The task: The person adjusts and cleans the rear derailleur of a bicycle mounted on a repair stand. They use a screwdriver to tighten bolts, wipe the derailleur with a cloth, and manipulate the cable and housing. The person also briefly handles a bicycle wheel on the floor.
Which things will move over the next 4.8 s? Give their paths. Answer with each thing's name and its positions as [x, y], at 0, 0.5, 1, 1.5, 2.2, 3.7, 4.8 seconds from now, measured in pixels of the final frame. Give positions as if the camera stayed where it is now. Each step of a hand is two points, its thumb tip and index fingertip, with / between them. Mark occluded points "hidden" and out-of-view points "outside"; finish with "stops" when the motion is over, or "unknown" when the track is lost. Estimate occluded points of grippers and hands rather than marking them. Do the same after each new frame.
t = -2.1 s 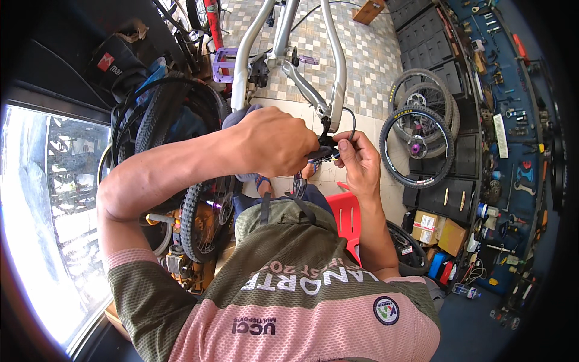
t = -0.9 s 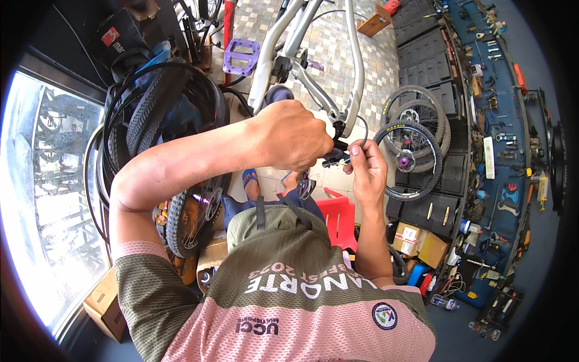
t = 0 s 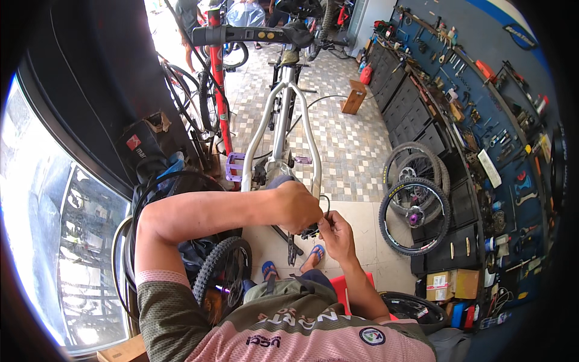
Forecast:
dark blue-grey cleaning cloth: [281, 182] [254, 234] [251, 236] [251, 238] [252, 237] [255, 235] [257, 233]

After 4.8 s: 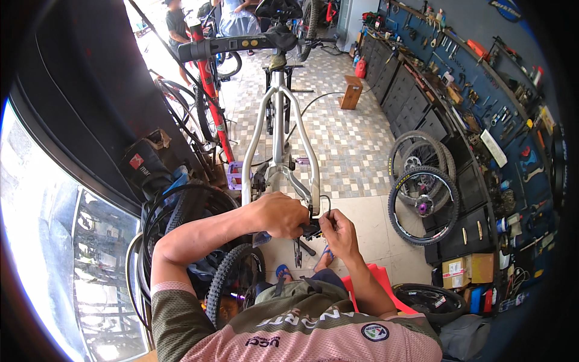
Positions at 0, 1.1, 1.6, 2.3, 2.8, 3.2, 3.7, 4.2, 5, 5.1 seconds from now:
dark blue-grey cleaning cloth: [261, 238] [257, 247] [259, 244] [304, 227] stops

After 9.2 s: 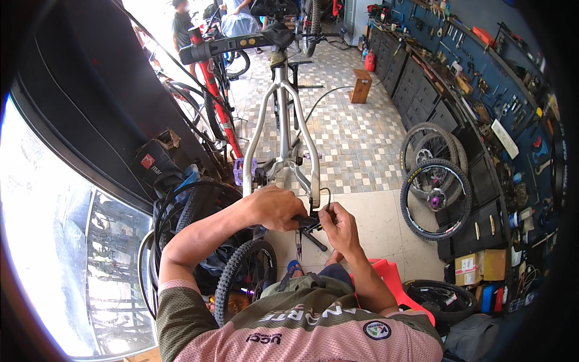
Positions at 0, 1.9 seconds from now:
dark blue-grey cleaning cloth: [304, 221] [293, 213]
left hand: [295, 225]/[297, 221] [285, 216]/[292, 209]

